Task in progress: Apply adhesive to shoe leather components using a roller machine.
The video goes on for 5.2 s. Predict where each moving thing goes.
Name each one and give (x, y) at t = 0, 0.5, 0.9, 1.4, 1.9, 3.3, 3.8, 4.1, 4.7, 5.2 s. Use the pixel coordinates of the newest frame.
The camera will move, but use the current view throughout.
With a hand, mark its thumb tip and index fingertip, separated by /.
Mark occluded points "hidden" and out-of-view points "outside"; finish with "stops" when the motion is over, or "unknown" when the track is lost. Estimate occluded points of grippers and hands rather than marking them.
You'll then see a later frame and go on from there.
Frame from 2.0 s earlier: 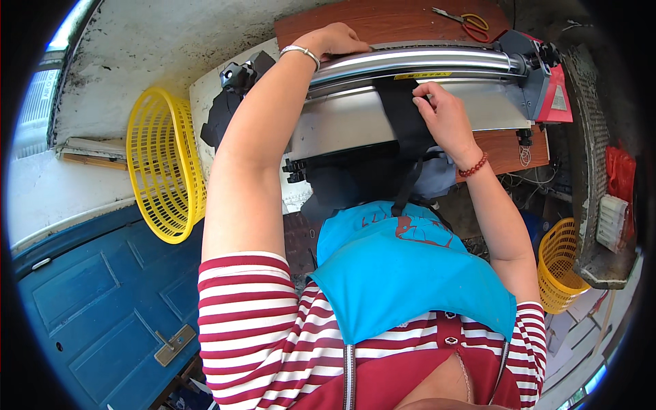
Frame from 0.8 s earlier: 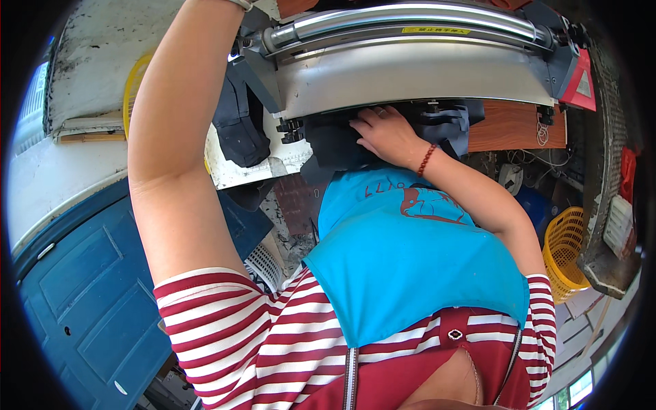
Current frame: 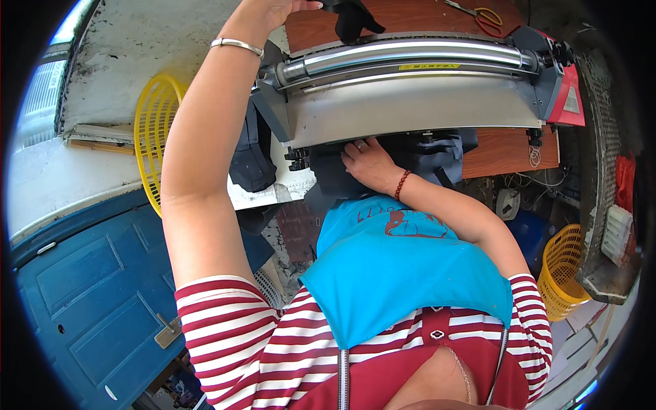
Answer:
black leather piece: (354, 18) (344, 22) (331, 15) hidden hidden hidden (379, 27) (378, 26) (375, 25) (373, 24)
black leather piece: hidden (348, 180) (405, 120) (411, 94) (361, 37) hidden hidden hidden hidden hidden
black leather piece: hidden hidden hidden hidden hidden (340, 186) (413, 118) (410, 96) (359, 33) hidden
black leather piece: hidden hidden hidden hidden hidden hidden hidden hidden (343, 176) (411, 119)
left hand: outside outside (374, 36)/(358, 41) (355, 2)/(349, 5) outside unknown
right hand: (351, 167)/(352, 160) (362, 170)/(361, 164) (413, 103)/(415, 96) (387, 160)/(390, 154) (356, 169)/(357, 161) (361, 171)/(361, 166) (415, 86)/(418, 80) (385, 157)/(385, 148) (363, 165)/(365, 157) (417, 89)/(420, 83)

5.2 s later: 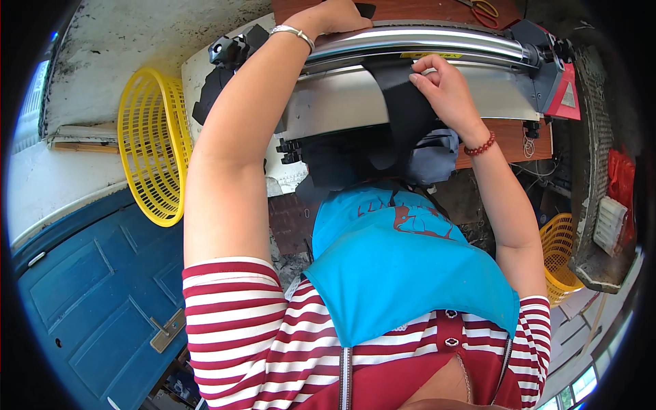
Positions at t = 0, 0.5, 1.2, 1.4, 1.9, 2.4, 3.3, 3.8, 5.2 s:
black leather piece: (365, 10) (351, 12) (328, 15) (366, 9) outside outside hidden hidden hidden
black leather piece: (407, 108) (397, 81) hidden hidden hidden hidden hidden hidden hidden
black leather piece: hidden hidden (405, 137) (403, 109) (410, 84) (383, 6) (374, 17) (152, 47) (218, 111)
left hand: (360, 27)/(352, 30) outside outside (361, 21)/(356, 13) outside unknown
right hand: (413, 78)/(416, 71) (367, 165)/(366, 154) (413, 120)/(414, 107) (406, 89)/(410, 81) (431, 100)/(436, 97) (439, 45)/(438, 43) (367, 5)/outside (177, 59)/(183, 46) (408, 148)/(401, 145)

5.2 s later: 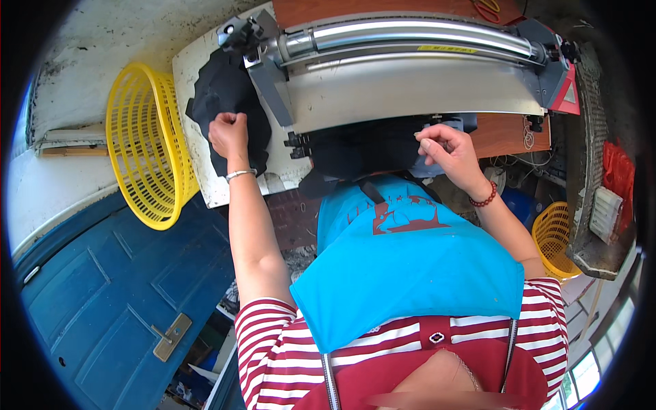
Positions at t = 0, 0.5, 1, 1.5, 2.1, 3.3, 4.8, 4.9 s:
black leather piece: (223, 100) (225, 120) stops
black leather piece: hidden (340, 154) (340, 154) (342, 149) (429, 106) hidden hidden hidden
black leather piece: hidden hidden hidden hidden hidden (360, 154) hidden outside
black leather piece: hidden hidden hidden hidden hidden hidden (382, 137) (415, 124)
left hand: (238, 115)/(233, 120) (218, 150)/(214, 148) (225, 141)/(223, 133) (394, 24)/outside (396, 11)/(373, 25) unknown
right hand: (423, 143)/(415, 139) (362, 159)/(355, 145) (362, 153)/(357, 146) (362, 156)/(362, 151) (439, 89)/(439, 82) (390, 144)/(388, 137) (405, 132)/(406, 125) (429, 111)/(429, 104)

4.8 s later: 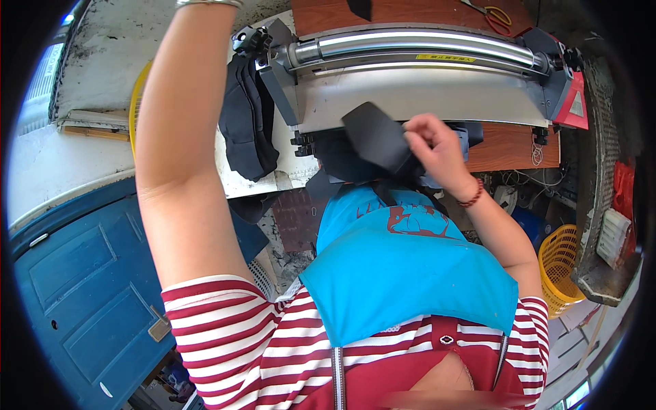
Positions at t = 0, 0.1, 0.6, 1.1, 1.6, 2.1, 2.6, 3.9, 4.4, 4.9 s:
black leather piece: hidden (337, 5) (390, 22) (372, 19) (348, 16) (373, 21) (381, 20) hidden hidden (332, 15)
black leather piece: (381, 141) (413, 130) (424, 97) (425, 67) hidden hidden hidden hidden hidden hidden
black leather piece: hidden hidden hidden hidden (400, 126) (358, 152) (417, 110) hidden hidden hidden
black leather piece: hidden hidden hidden hidden hidden hidden hidden (363, 152) (363, 152) (377, 143)
right hand: (403, 138)/(405, 132) (428, 118)/(428, 112) (436, 84)/(438, 79) (368, 162)/(366, 155) (418, 122)/(415, 116) (376, 143)/(364, 136) (426, 84)/(425, 80) (400, 165)/(400, 141) (389, 164)/(385, 145) (404, 164)/(403, 151)

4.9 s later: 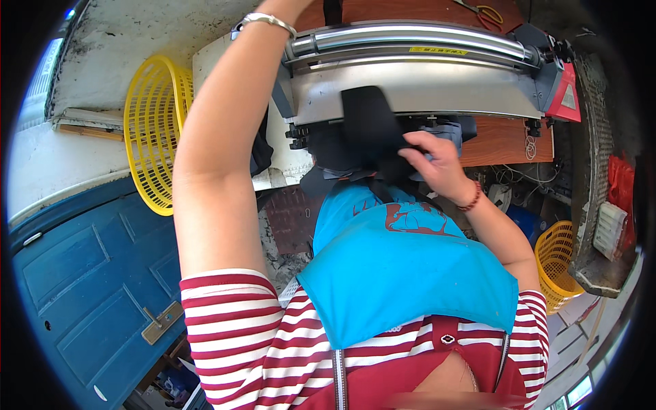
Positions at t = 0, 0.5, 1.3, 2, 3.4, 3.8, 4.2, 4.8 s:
black leather piece: (333, 10) (383, 17) (358, 5) outside (331, 6) outside (388, 17) outside
black leather piece: (375, 133) (423, 106) (404, 39) hidden hidden hidden hidden hidden
black leather piece: hidden hidden hidden (374, 127) (381, 4) hidden hidden hidden
black leather piece: hidden hidden hidden hidden hidden (349, 151) (415, 101) (416, 72)
left hand: outside (386, 22)/(373, 30) outside outside outside outside (390, 27)/(373, 33) outside
right hand: (401, 154)/(401, 142) (423, 81)/(420, 91) (360, 151)/(355, 139) (395, 128)/(398, 114) (358, 146)/(357, 130) (368, 147)/(366, 136) (421, 72)/(424, 69) (369, 152)/(367, 142)

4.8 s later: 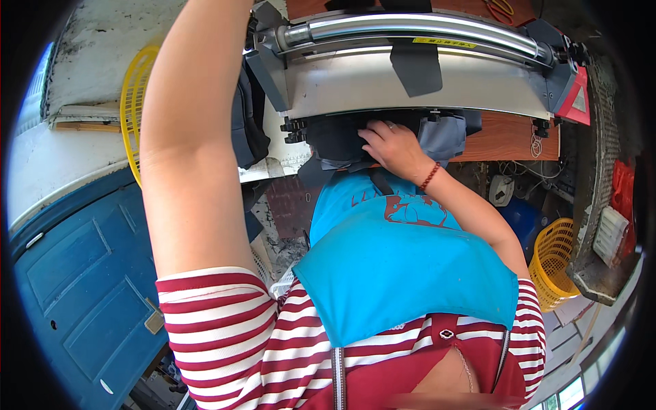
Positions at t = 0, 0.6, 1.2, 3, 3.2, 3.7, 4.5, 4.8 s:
black leather piece: outside outside (235, 104) stops
black leather piece: hidden (340, 140) (385, 156) hidden hidden (384, 4) hidden hidden
black leather piece: hidden hidden hidden (337, 139) (338, 148) (415, 87) (385, 8) (368, 4)
right hand: (366, 147)/(363, 137) (362, 144)/(361, 139) (412, 145)/(415, 135) (357, 143)/(358, 136) (366, 145)/(369, 140) (421, 69)/(425, 65) (363, 136)/(362, 125) (369, 142)/(361, 133)

